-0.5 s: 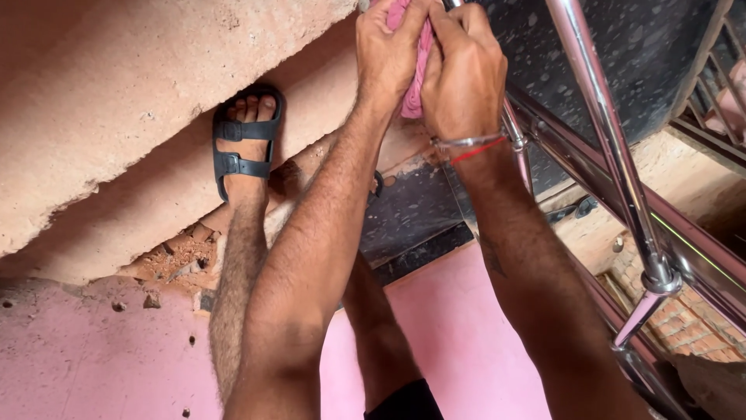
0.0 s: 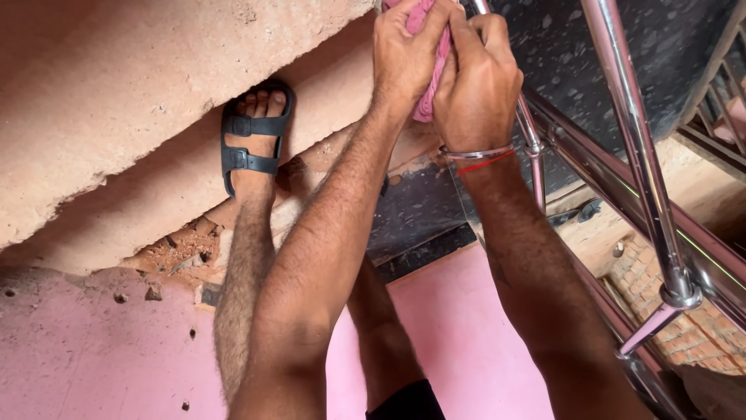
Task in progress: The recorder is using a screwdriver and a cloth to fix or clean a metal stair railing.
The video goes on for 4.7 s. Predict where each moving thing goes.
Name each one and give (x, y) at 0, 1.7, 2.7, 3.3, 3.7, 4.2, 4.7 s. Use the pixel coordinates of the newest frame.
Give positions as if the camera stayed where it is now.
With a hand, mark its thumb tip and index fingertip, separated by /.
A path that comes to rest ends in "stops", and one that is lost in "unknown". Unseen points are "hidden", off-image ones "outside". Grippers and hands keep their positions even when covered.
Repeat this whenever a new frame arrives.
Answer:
pink cloth: (428, 61) (433, 19) (563, 283) (514, 293) outside outside outside
green-handled screwdriver: hidden (476, 227) outside outside outside outside outside
left hand: outside/(452, 3) outside/(464, 2) (570, 258)/(564, 243) (534, 268)/(511, 263) outside outside outside
right hand: (451, 44)/(453, 6) (471, 234)/(478, 210) outside/(589, 419) outside/(557, 419) outside outside outside

